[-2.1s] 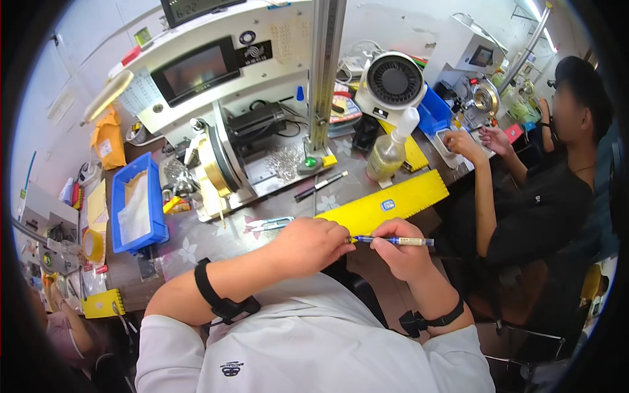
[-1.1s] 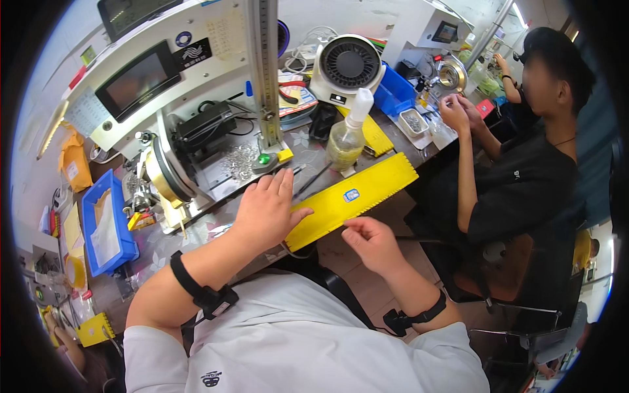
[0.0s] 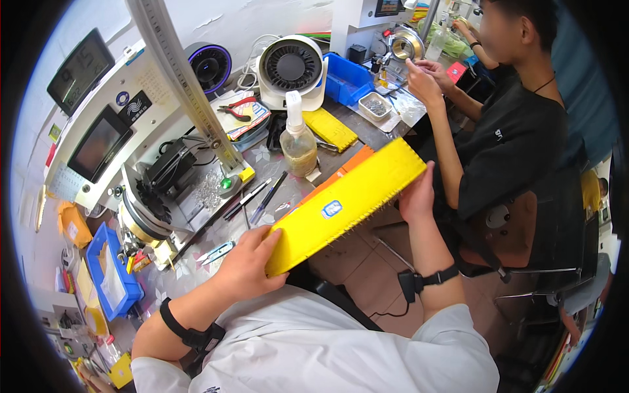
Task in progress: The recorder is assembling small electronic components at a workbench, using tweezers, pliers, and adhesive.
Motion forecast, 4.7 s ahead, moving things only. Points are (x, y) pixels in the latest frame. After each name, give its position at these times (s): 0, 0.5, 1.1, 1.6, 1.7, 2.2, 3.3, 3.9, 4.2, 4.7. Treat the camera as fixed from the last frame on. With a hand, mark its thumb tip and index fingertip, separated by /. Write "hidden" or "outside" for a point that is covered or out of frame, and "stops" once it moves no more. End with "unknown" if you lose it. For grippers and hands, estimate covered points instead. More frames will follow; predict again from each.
yellow notched foam board: (344, 204) (395, 217) (409, 222) (477, 235) (484, 233) (534, 187) (405, 146) (399, 141) (392, 143) (380, 101)
orange notched foam board: (339, 173) (327, 198) (334, 203) (334, 180) (336, 176) (373, 200) (373, 168) (366, 163) (361, 162) (339, 134)
left hand: (283, 277)/(278, 232) (293, 275)/(287, 234) (276, 264)/(277, 227) (258, 257)/(261, 216) (254, 256)/(258, 215) (217, 282)/(230, 245) (257, 263)/(288, 234) (251, 261)/(280, 231) (246, 270)/(266, 231) (141, 292)/(134, 323)
right hand: (426, 162)/(406, 155) (467, 176)/(458, 167) (464, 184)/(459, 176) (539, 198)/(534, 185) (550, 202)/(547, 187) (575, 189)/(576, 175) (491, 155)/(476, 144) (506, 158)/(478, 136) (497, 149)/(470, 140) (529, 110)/(500, 120)

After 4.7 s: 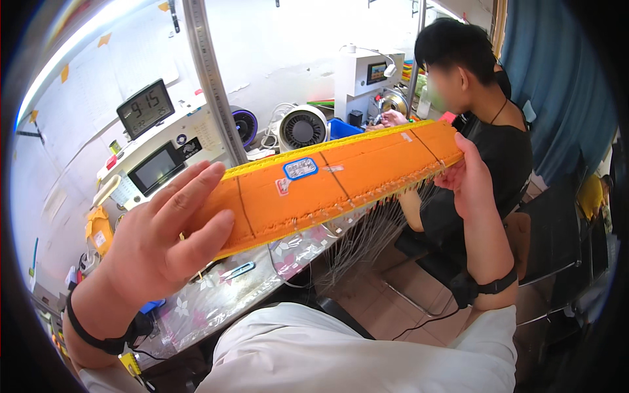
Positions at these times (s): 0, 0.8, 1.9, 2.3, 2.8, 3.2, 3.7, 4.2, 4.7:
yellow notched foam board: (329, 146) (310, 148) (287, 133) (273, 86) outside hidden outside outside outside
orange notched foam board: (334, 179) (297, 116) (268, 104) (251, 64) outside outside hidden outside outside
left hand: (212, 229)/(227, 209) (192, 197)/(188, 153) (217, 170)/(215, 115) (210, 130)/(200, 70) (179, 275)/(163, 249) (192, 302)/(188, 292) (145, 289)/(141, 281) (138, 274)/(134, 266) (138, 276)/(134, 267)
right hand: (461, 133)/(442, 148) (472, 65)/(462, 69) (356, 129)/(318, 50) (310, 88)/(262, 40) unknown

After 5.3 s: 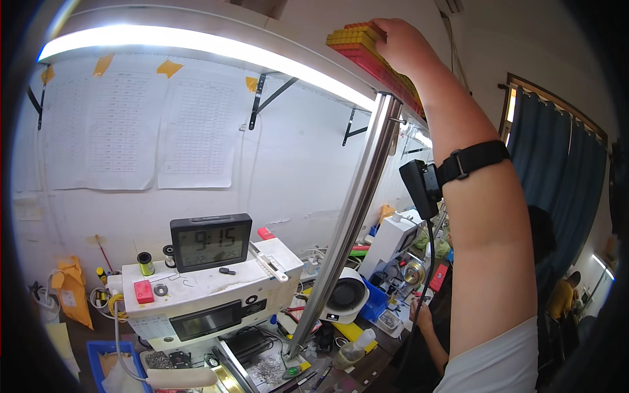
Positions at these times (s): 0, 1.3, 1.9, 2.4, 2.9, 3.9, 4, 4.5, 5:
yellow notched foam board: (362, 36) (361, 42) (367, 47) (364, 48) (383, 53) stops
orange notched foam board: (368, 28) (349, 30) (354, 28) (350, 28) (385, 39) stops
right hand: (376, 41)/(371, 23) (379, 37)/(379, 24) (385, 34)/(379, 20) (382, 33)/(374, 16) (386, 36)/(379, 14) (439, 61)/(438, 49) (446, 72)/(443, 62) outside outside

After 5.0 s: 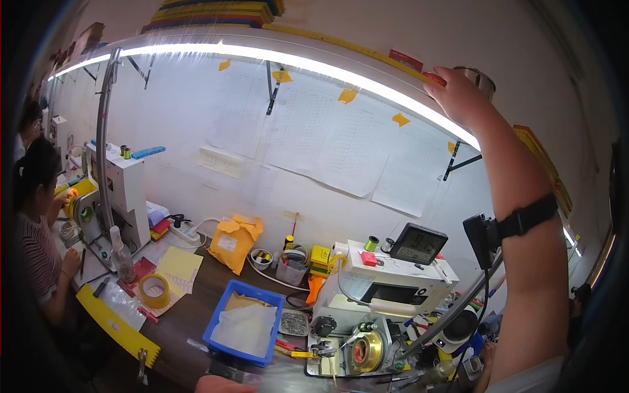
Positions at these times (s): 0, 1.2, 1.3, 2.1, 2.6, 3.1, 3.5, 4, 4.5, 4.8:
yellow notched foam board: (354, 47) (445, 104) (453, 111) (587, 288) hidden hidden hidden (520, 362) (503, 363) (482, 380)
left hand: outside (139, 296)/(118, 263) (127, 276)/(71, 207) (485, 374)/(564, 313) unknown

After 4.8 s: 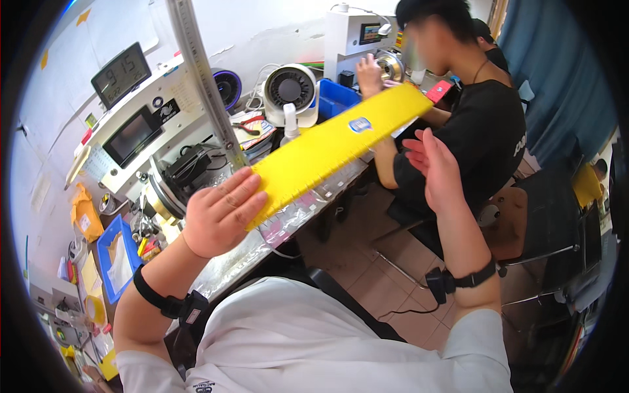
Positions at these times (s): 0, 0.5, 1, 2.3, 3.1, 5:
blue marker pen: (270, 195) (270, 195) (270, 195) (270, 195) (270, 195) (305, 238)
yellow notched foam board: (334, 143) (404, 155) (311, 211) (304, 203) stops
metal spring clamp: hidden hidden (324, 156) (322, 163) (376, 199) (347, 177)
left hand: (248, 206)/(263, 194) (276, 252)/(281, 238) (247, 265)/(245, 252) (273, 259)/(272, 234) (275, 258)/(276, 234) (279, 263)/(271, 260)
right hand: (422, 133)/(416, 134) (467, 132)/(463, 127) (355, 182)/(352, 183) (319, 175)/(331, 153) (398, 210)/(391, 213) (303, 241)/(300, 241)

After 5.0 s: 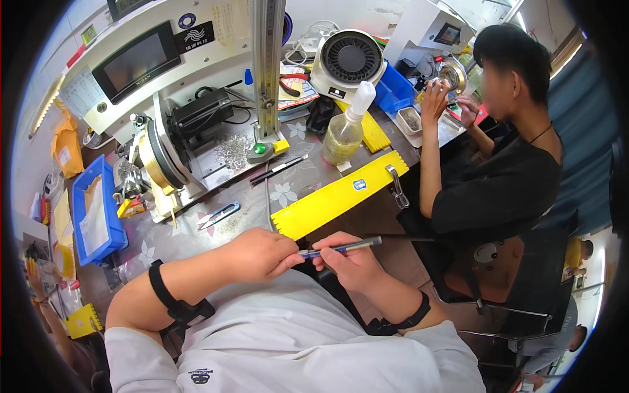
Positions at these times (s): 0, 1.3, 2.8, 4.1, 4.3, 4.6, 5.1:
blue marker pen: (339, 248) (380, 177) (375, 196) (325, 202) (324, 189) (324, 200) (304, 175)
thin black tweezers: (279, 169) (279, 169) (279, 169) (280, 166) (283, 168) (284, 177) (231, 207)
right hand: (331, 245)/(326, 245) (365, 180)/(368, 180) (354, 199)/(352, 197) (322, 201)/(317, 188) (322, 192)/(317, 176) (322, 198)/(317, 180) (313, 181)/(306, 160)

